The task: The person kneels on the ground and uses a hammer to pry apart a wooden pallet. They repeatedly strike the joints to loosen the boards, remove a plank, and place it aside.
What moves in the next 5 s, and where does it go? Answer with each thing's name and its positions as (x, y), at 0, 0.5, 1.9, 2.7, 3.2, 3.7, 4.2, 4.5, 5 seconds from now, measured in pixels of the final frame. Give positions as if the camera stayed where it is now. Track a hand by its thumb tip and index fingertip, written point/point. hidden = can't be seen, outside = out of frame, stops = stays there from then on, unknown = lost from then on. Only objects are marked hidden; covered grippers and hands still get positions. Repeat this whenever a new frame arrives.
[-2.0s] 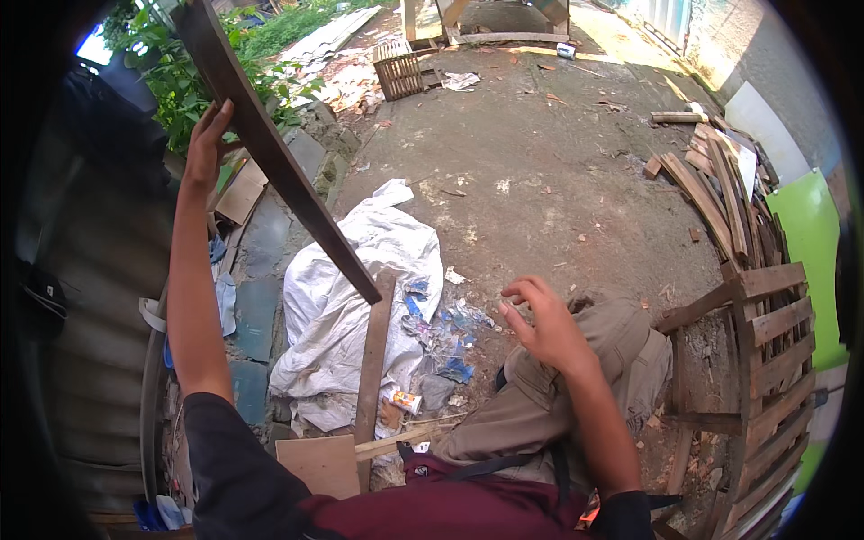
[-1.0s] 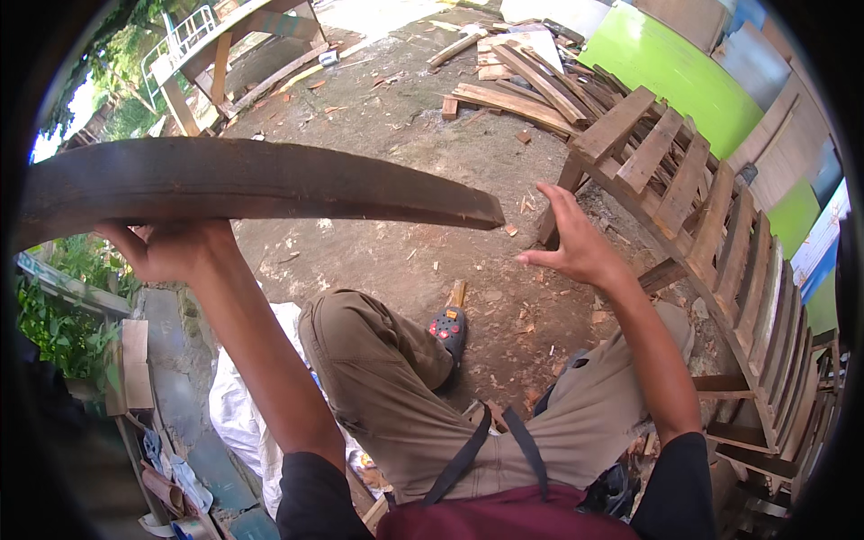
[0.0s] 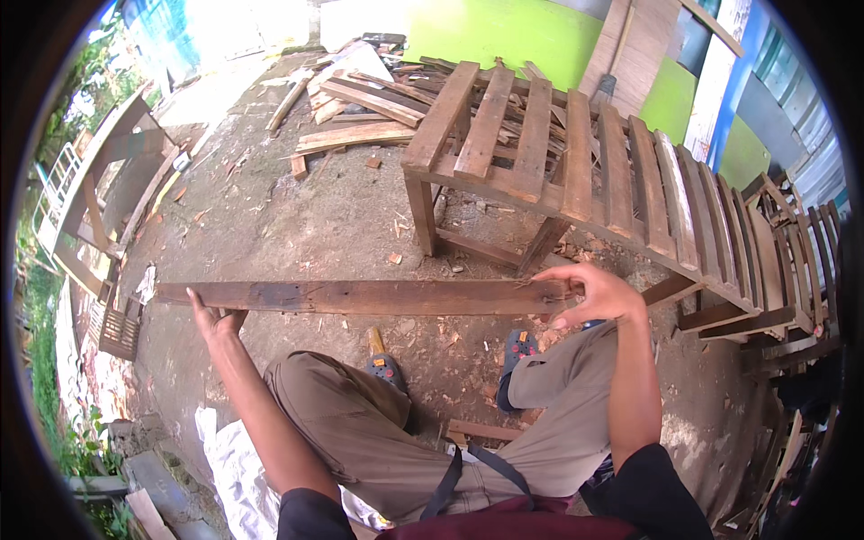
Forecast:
long brown wooden beam with nails: (365, 297) (365, 246) (509, 266) (602, 269) (502, 204) (510, 226) (532, 220) (512, 224) (539, 206)
claw hammer with wooden handle: hidden hidden hidden (628, 383) (628, 383) (627, 381) (665, 385) (700, 357) (643, 331)
left hand: (187, 287)/(217, 288) (207, 272)/(238, 276) (488, 266)/(459, 203) (593, 304)/(573, 255) (513, 205)/(478, 157) (473, 178)/(472, 157) (492, 174)/(485, 149) (492, 181)/(485, 153) (551, 180)/(544, 159)
right hand: (556, 332)/(534, 284) (634, 233)/(609, 206) (590, 198)/(578, 166) (596, 369)/(600, 375) (617, 368)/(620, 369) (612, 361)/(614, 361) (647, 371)/(657, 377) (691, 348)/(699, 350) (615, 307)/(608, 319)

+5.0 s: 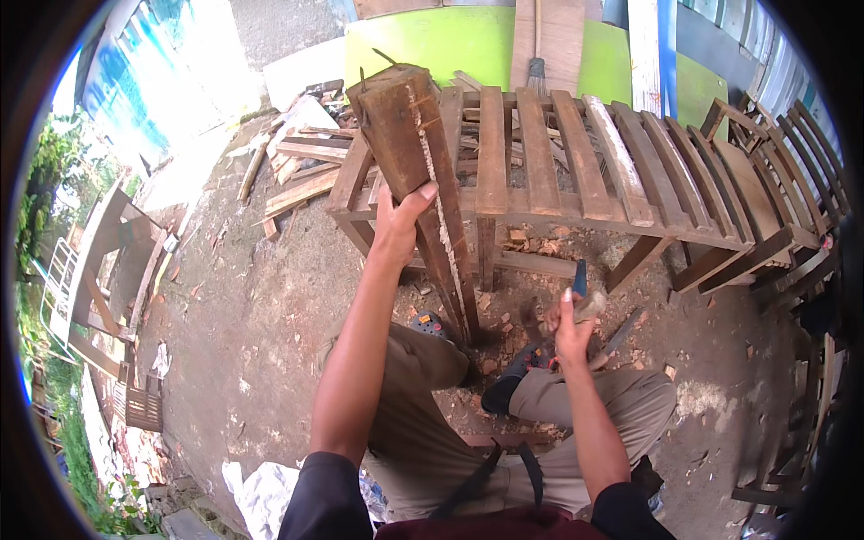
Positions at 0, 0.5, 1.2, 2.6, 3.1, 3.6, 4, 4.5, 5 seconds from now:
long brown wooden beam with nails: (432, 216) (394, 199) (387, 199) (384, 222) (392, 212) (385, 221) (389, 224) (394, 221) (402, 216)
claw hammer with wooden handle: (578, 310) (449, 266) (415, 273) (465, 343) (459, 324) (486, 312) (481, 345) (512, 346) (486, 297)
left hand: (427, 189)/(432, 171) (387, 164)/(397, 164) (364, 164)/(393, 155) (340, 147)/(346, 161) (368, 154)/(368, 162) (348, 152)/(352, 161) (345, 148)/(353, 156) (350, 147)/(357, 159) (371, 146)/(368, 157)
right hand: (564, 292)/(562, 306) (469, 252)/(477, 269) (481, 291)/(469, 292) (501, 337)/(508, 366) (523, 300)/(516, 332) (558, 293)/(546, 319) (545, 311)/(538, 338) (533, 306)/(533, 331) (531, 307)/(525, 326)

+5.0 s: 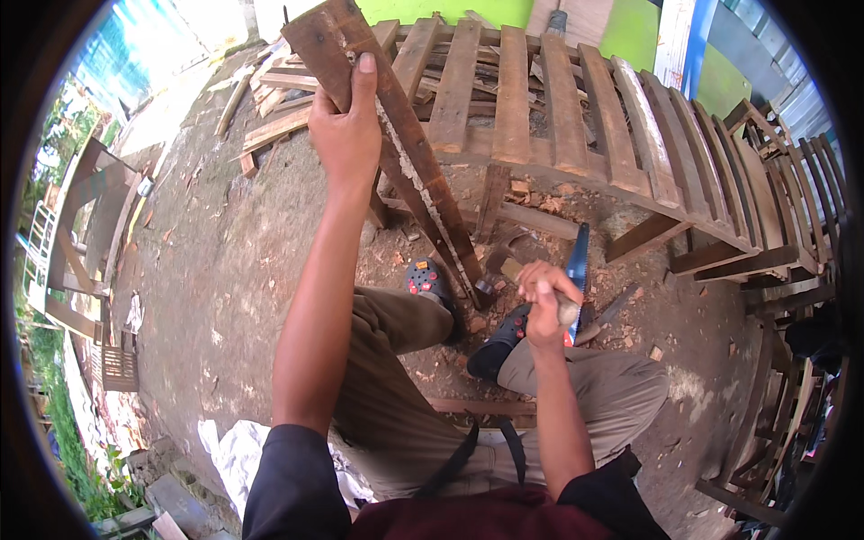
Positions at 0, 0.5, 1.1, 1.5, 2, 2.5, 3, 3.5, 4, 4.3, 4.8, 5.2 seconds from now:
long brown wooden beam with nails: (402, 155) (420, 158) (404, 148) (406, 151) (416, 153) (414, 153) (406, 151) (419, 151) (407, 144) (411, 146) (406, 146) (403, 152)
claw hammer with wooden handle: (520, 277) (489, 280) (469, 283) (474, 271) (479, 281) (465, 283) (479, 326) (481, 285) (475, 286) (474, 284) (478, 267) (492, 254)
left hand: (371, 64)/(364, 80) (414, 79)/(395, 82) (388, 69)/(374, 74) (382, 71)/(369, 77) (398, 73)/(383, 80) (399, 74)/(384, 78) (387, 70)/(374, 75) (412, 79)/(393, 85) (391, 72)/(380, 76) (393, 71)/(380, 73) (388, 71)/(374, 75) (380, 74)/(367, 77)
right hand: (551, 281)/(538, 300) (490, 255)/(497, 283) (470, 296)/(480, 302) (520, 247)/(511, 272) (497, 252)/(496, 272) (454, 305)/(476, 306) (474, 322)/(491, 331) (492, 264)/(495, 287) (501, 297)/(489, 299) (503, 282)/(483, 287) (567, 258)/(517, 268) (597, 221)/(549, 232)

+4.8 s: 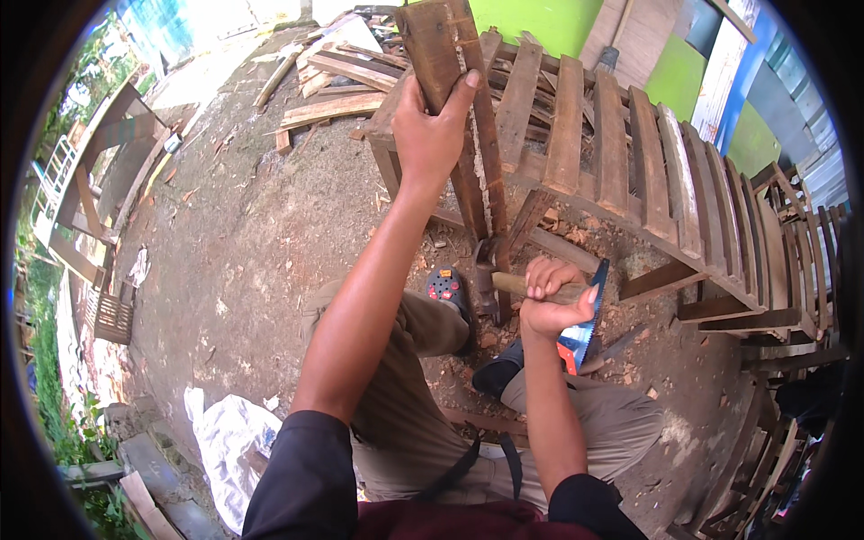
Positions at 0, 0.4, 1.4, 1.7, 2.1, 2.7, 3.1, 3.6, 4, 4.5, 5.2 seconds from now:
long brown wooden beam with nails: (473, 155) (469, 160) (476, 172) (481, 172) (475, 157) (462, 162) (555, 163) (487, 136) (490, 144) (542, 175) (478, 186)
claw hammer with wooden handle: (517, 285) (527, 275) (543, 270) (551, 267) (533, 287) (527, 287) (543, 325) (492, 350) (502, 327) (515, 340) (535, 332)
left hand: (472, 79)/(453, 79) (464, 80)/(446, 78) (491, 137)/(485, 112) (498, 131)/(488, 117) (483, 107)/(477, 97) (461, 110)/(458, 99) (574, 172)/(567, 146) (494, 118)/(490, 89) (488, 117)/(505, 78) (544, 171)/(565, 112) (474, 172)/(505, 104)
right hand: (602, 291)/(553, 292) (630, 260)/(585, 263) (614, 204)/(593, 225) (619, 202)/(595, 226) (583, 296)/(550, 299) (549, 302)/(549, 296) (556, 362)/(562, 335) (486, 368)/(499, 354) (507, 341)/(513, 340) (518, 351)/(524, 358) (534, 347)/(549, 343)

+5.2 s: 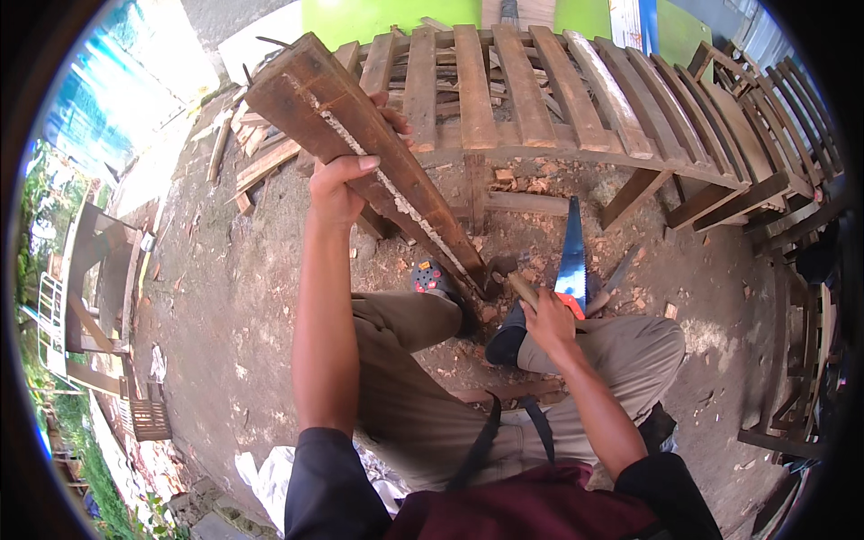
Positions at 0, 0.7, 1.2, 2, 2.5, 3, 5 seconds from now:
long brown wooden beam with nails: (385, 175) (385, 179) (390, 174) (391, 166) (379, 153) (366, 158) (400, 191)
claw hammer with wooden handle: (522, 289) (531, 277) (545, 289) (496, 309) (498, 312) (505, 315) (516, 334)
left hand: (370, 166)/(385, 97) (368, 162)/(383, 97) (369, 148)/(373, 94) (377, 142)/(376, 91) (357, 123)/(363, 85) (332, 117)/(333, 93) (359, 235)/(426, 185)
right hand: (527, 303)/(541, 295) (527, 291)/(540, 280) (531, 296)/(537, 301) (489, 298)/(494, 301) (485, 316)/(493, 315) (498, 328)/(503, 324) (501, 320)/(504, 326)

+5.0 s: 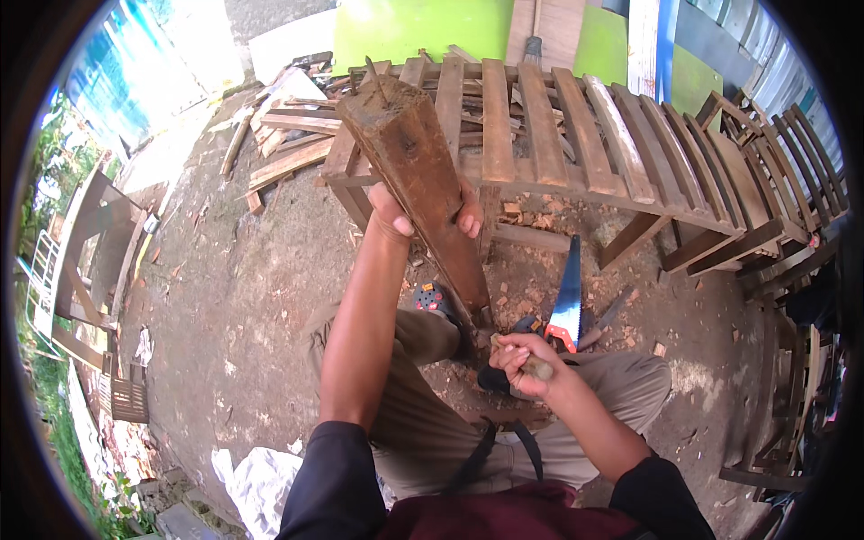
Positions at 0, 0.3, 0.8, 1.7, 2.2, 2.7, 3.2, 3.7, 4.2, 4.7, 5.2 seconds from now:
long brown wooden beam with nails: (432, 202) (417, 184) (413, 189) (420, 172) (391, 168) (378, 202) (384, 217) (390, 224) (376, 235) (321, 206) (288, 198)
claw hammer with wooden handle: (513, 352) (503, 337) (496, 336) (489, 316) (499, 347) (525, 356) (540, 362) (541, 356) (541, 346) stops
left hand: (388, 237)/(456, 200) (374, 196)/(434, 158) (354, 185)/(411, 138) (419, 122)/(394, 108) (378, 131)/(366, 122) (305, 162)/(347, 125) (335, 134)/(314, 140) (336, 143)/(302, 165) (314, 170)/(283, 187) (267, 136)/(254, 135) (303, 164)/(266, 142)
right hand: (501, 338)/(502, 344) (493, 336)/(498, 337) (497, 348)/(485, 342) (497, 336)/(507, 324) (498, 363)/(509, 353) (516, 365)/(528, 364) (528, 357)/(531, 369) (530, 352)/(531, 364) (529, 341)/(530, 354) (518, 342)/(521, 344) (522, 368)/(521, 358)

